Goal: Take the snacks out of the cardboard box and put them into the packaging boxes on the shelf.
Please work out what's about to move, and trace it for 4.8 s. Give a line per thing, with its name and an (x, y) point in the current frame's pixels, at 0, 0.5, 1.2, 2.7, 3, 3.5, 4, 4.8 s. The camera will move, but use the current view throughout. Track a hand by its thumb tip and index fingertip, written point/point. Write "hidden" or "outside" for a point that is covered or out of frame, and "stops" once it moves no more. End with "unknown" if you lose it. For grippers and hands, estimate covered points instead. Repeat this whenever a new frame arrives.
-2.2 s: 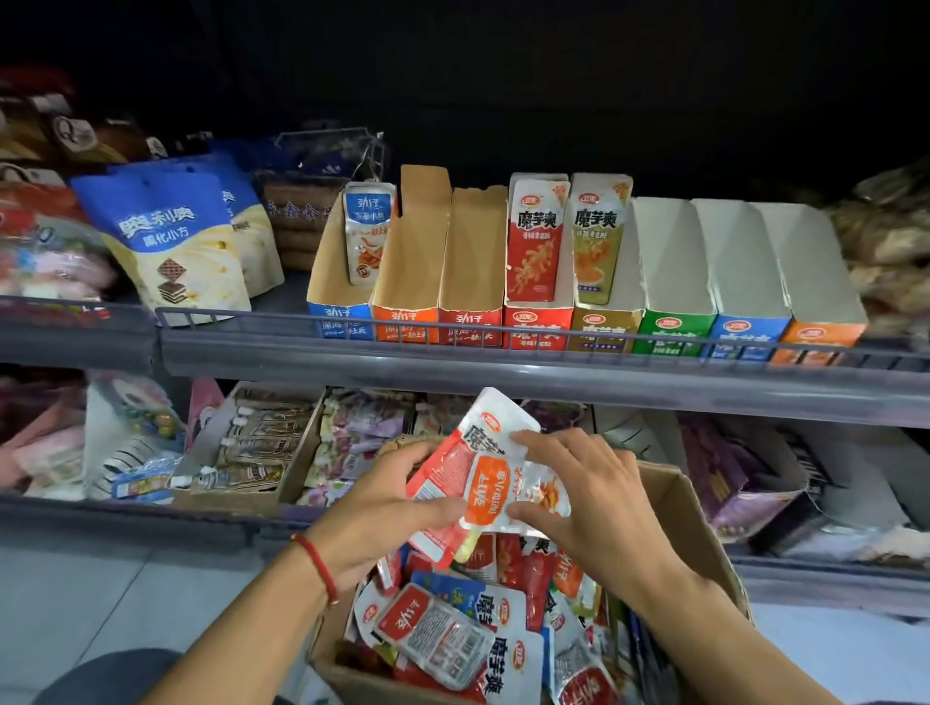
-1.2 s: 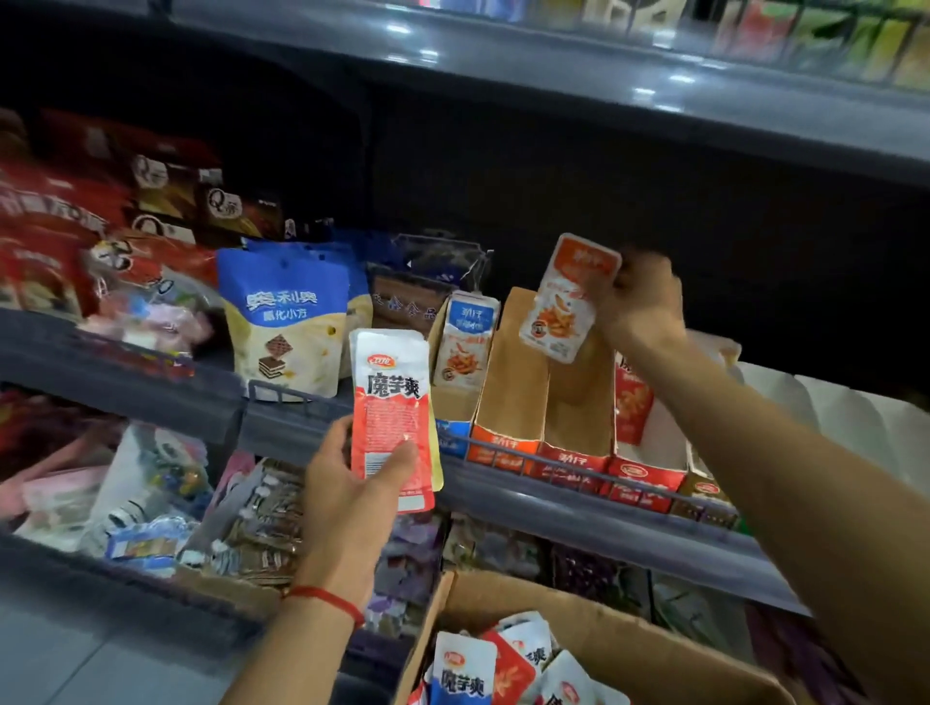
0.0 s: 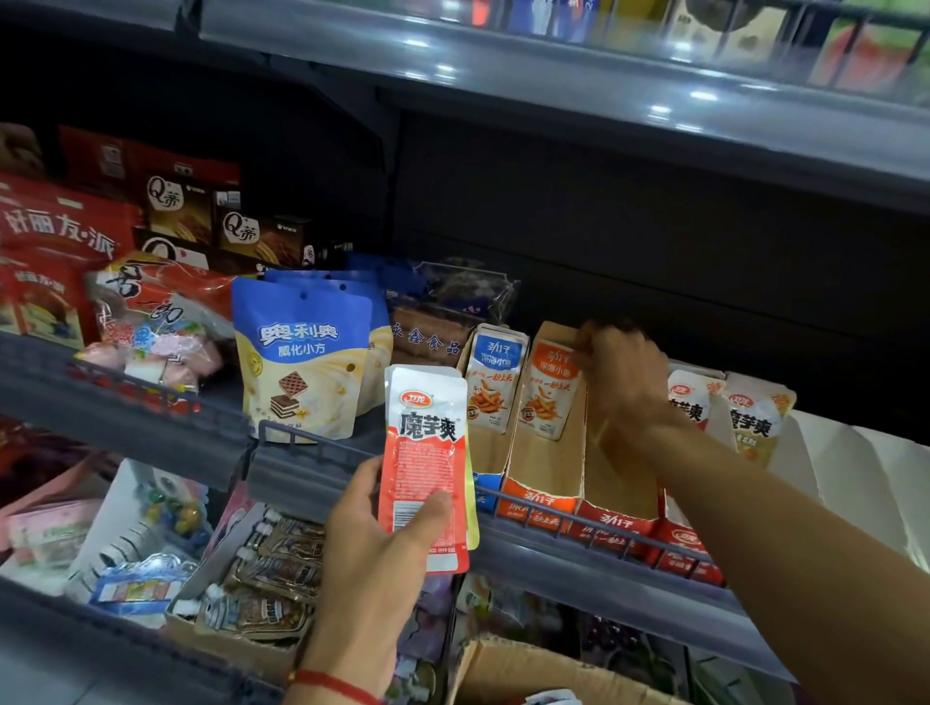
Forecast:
red konjac snack packet: (426, 468) (498, 497) (643, 562) (678, 436) (679, 437) (688, 440) stops
yellow konjac snack packet: (469, 487) (445, 477) (535, 537) (509, 522) (523, 526) (567, 560) (687, 648) (795, 446)
left hand: (449, 497)/(432, 466) (525, 537)/(493, 481) (586, 594)/(560, 530) (541, 556)/(534, 505) (543, 565)/(537, 510) (584, 621)/(569, 540) outside/(678, 643) (808, 384)/(803, 381)
right hand: (581, 352)/(585, 340) (497, 466)/(518, 390) (739, 519)/(716, 505) (685, 397)/(707, 358) (681, 407)/(685, 373) (602, 532)/(612, 434) (775, 618)/(751, 584) outside

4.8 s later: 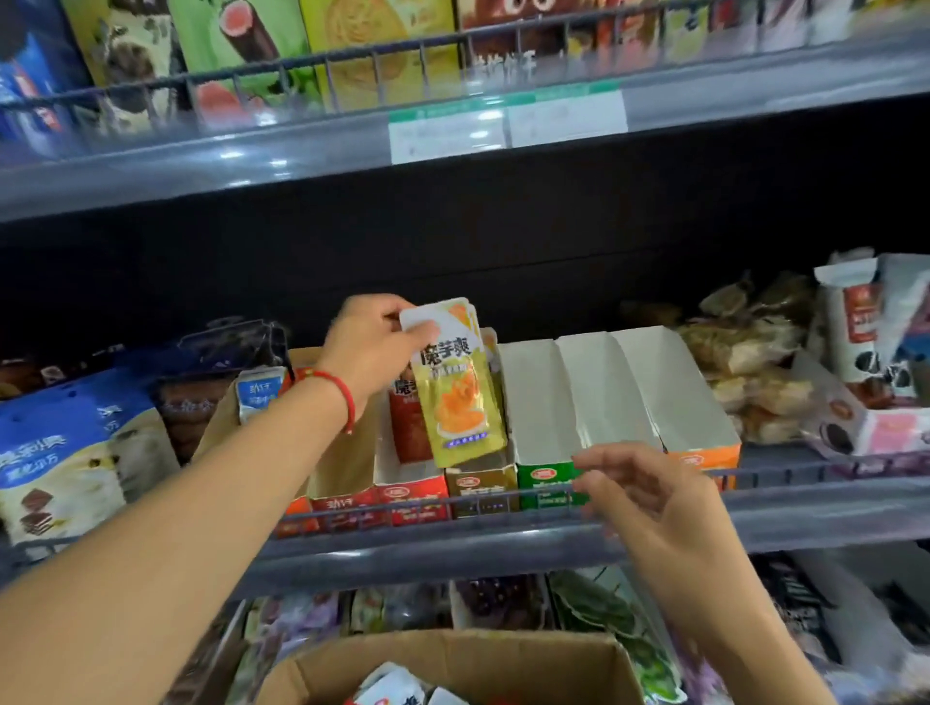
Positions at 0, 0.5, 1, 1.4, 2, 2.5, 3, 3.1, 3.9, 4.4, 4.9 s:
yellow konjac snack packet: (453, 382) (472, 396) stops
bunch of red konjac snack packets: hidden hidden hidden outside outside outside outside outside (392, 702) (415, 696) (388, 674)
left hand: (436, 330)/(430, 329) (463, 353)/(459, 345) (466, 359)/(458, 344) (399, 596)/(421, 562) outside/(372, 668) outside/(418, 701) outside/(402, 697) outside/(393, 686) outside/(400, 659) outside/(385, 659) (350, 676)/(349, 582)
right hand: (584, 477)/(578, 462) (596, 489)/(587, 487) (585, 517)/(574, 512) (481, 675)/(483, 661) (434, 704)/(435, 701) (422, 685)/(437, 642) (412, 696)/(431, 675) (413, 691)/(426, 668) (402, 692)/(422, 629) (439, 642)/(468, 610) (389, 636)/(425, 566)

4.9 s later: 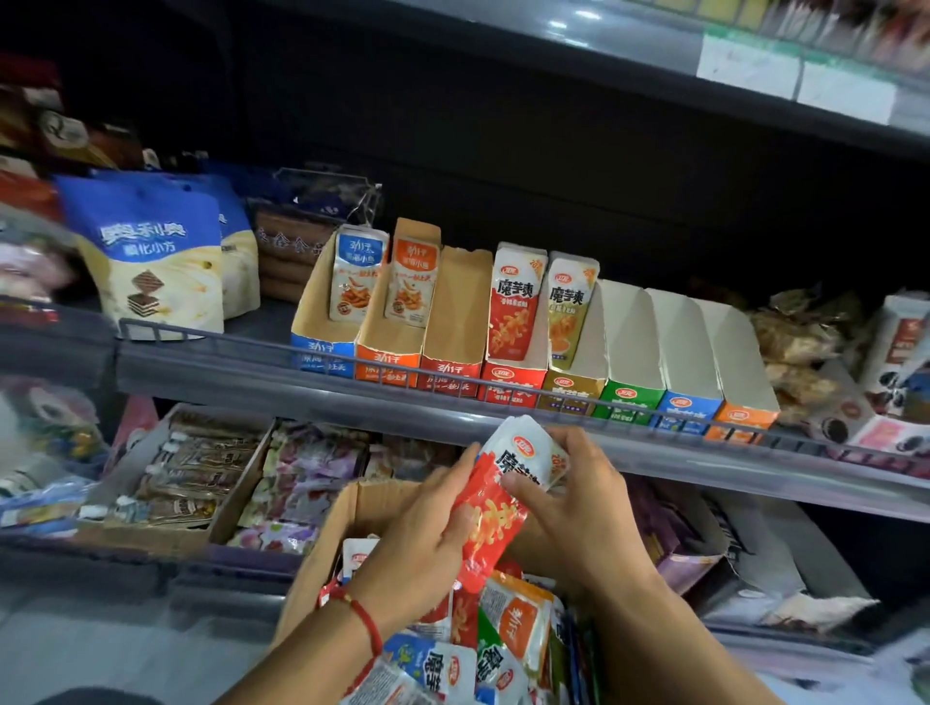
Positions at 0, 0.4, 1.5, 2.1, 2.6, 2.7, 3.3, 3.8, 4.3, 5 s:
bunch of red konjac snack packets: (501, 501) (489, 475) (527, 289) (516, 309) stops
blue konjac snack packet: (456, 518) (445, 451) (385, 397) (399, 404) (490, 426) (527, 430) (694, 282) (681, 283) (656, 328) (665, 305)
left hand: (479, 495)/(477, 429) (477, 480)/(459, 417) (397, 405)/(379, 375) (401, 420)/(393, 388) (486, 445)/(478, 423) (521, 430)/(516, 401) (688, 236)/(696, 238) (686, 244)/(688, 245) (659, 288)/(660, 288) (425, 550)/(452, 540)
right hand: (504, 476)/(536, 434) (492, 458)/(530, 424) (529, 263)/(542, 229) (517, 298)/(532, 241) (498, 466)/(507, 432) (546, 467)/(561, 450) (799, 424)/(789, 426) (789, 421)/(783, 418) (763, 423)/(759, 421) (516, 553)/(511, 546)

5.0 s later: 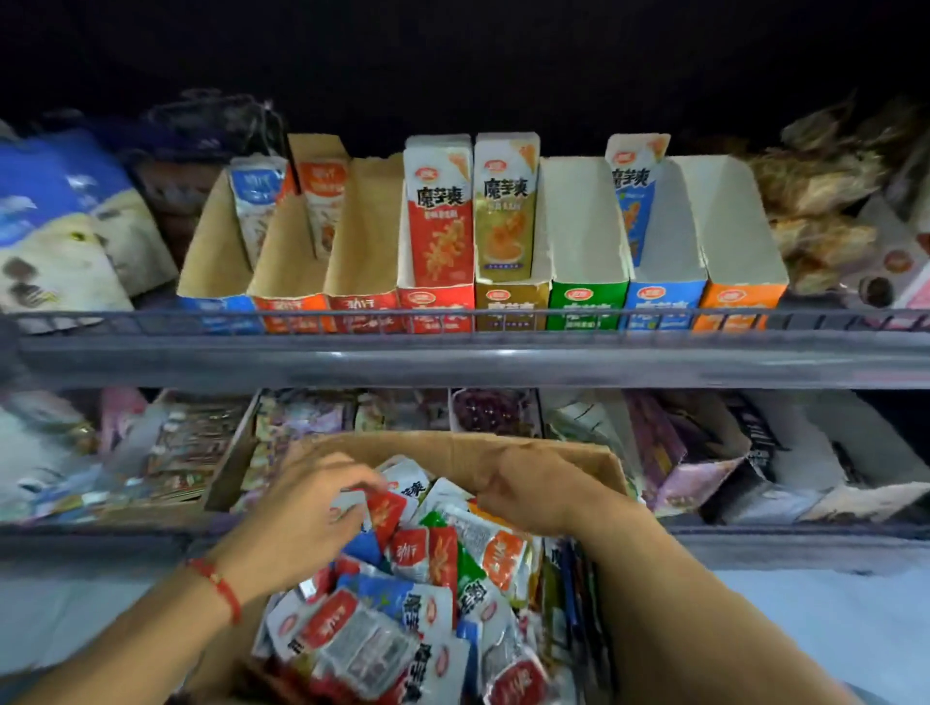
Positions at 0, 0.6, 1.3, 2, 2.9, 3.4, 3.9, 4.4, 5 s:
orange and white fish snack packet: (487, 549) (470, 518) (450, 520) (473, 428) (319, 217) (311, 211) (325, 204) stops
orange konjac snack packet: hidden hidden (476, 489) (328, 430) (191, 270) (204, 269) (270, 256) (784, 194) (712, 197)
yellow konjac snack packet: hidden hidden hidden (276, 419) (132, 289) (126, 268) (186, 278) (407, 301) (474, 274)
left hand: (368, 502)/(395, 488) (373, 516)/(396, 491) (426, 489)/(443, 464) (294, 435)/(312, 414) (140, 275)/(158, 264) (144, 267)/(160, 255) (190, 271)/(186, 262) (399, 345)/(386, 296) (465, 296)/(465, 259)
right hand: (480, 490)/(480, 482) (500, 510)/(500, 517) (501, 458)/(482, 483) (526, 388)/(514, 387) (327, 168)/(322, 173) (304, 155)/(311, 145) (297, 267)/(306, 265) (857, 149)/(858, 174) (713, 154)/(709, 141)

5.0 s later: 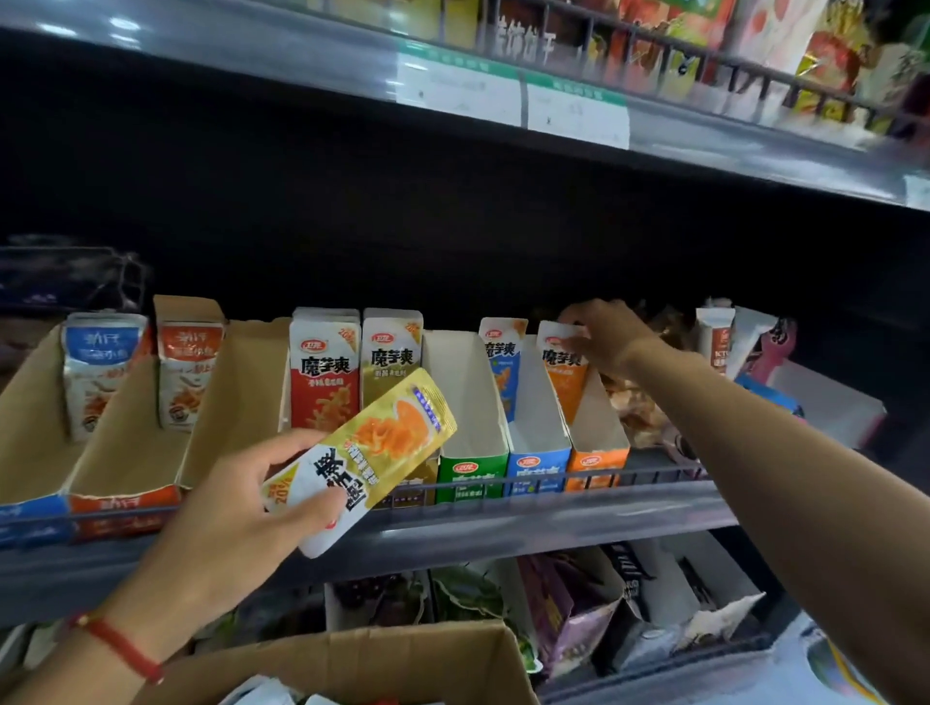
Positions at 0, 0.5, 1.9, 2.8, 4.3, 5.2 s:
orange konjac snack packet: (564, 369) (553, 354) (551, 344) stops
yellow konjac snack packet: (360, 461) (345, 468) (394, 380) (376, 389) stops
red konjac snack packet: hidden hidden hidden hidden outside (338, 352)
red and white fish snack packet: hidden hidden hidden outside outside (31, 611)
green konjac snack packet: hidden hidden hidden hidden (158, 649) (109, 664)
left hand: (351, 494)/(352, 457) (335, 500)/(349, 446) (390, 334)/(396, 310) outside outside/(204, 695) (89, 630)/(51, 588)
right hand: (561, 341)/(556, 328) (557, 324)/(556, 307) (552, 484)/(541, 471) outside outside (337, 301)/(355, 299)

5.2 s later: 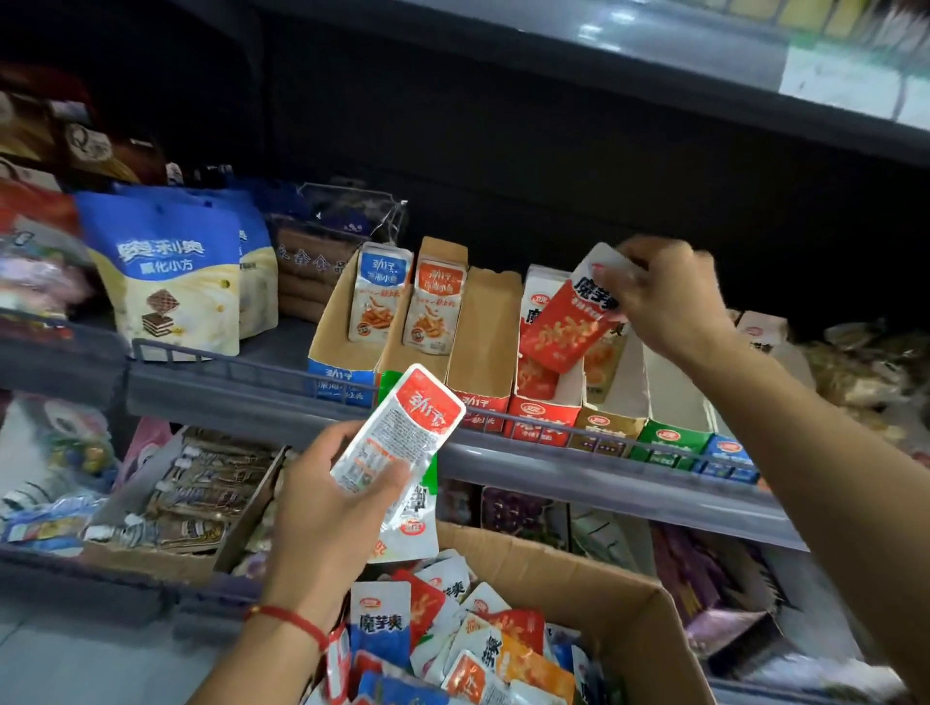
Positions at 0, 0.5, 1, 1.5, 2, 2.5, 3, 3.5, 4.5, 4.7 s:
red konjac snack packet: (578, 308) (546, 339) stops
red and white fish snack packet: (398, 439) (392, 436) (408, 443) (461, 464) (520, 266) (505, 253) (489, 315) (488, 314) (500, 313) (500, 313)
green konjac snack packet: (410, 494) (406, 489) (416, 500) (441, 506) (342, 396) (341, 396) (343, 397) (351, 401) (532, 428) (624, 417)
left hand: (415, 465)/(389, 431) (405, 462)/(384, 433) (420, 471)/(412, 447) (453, 489)/(455, 475) (350, 385)/(342, 375) (350, 387)/(338, 373) (353, 388)/(341, 375) (362, 392)/(350, 377) (466, 449)/(469, 431) (563, 386)/(563, 385)
right hand: (598, 264)/(606, 264) (548, 301)/(559, 283) (486, 364)/(482, 326) (520, 438)/(495, 416) (538, 240)/(543, 232) (510, 221)/(515, 219) (491, 285)/(493, 275) (500, 269)/(496, 275) (591, 421)/(604, 429) (681, 444)/(669, 447)

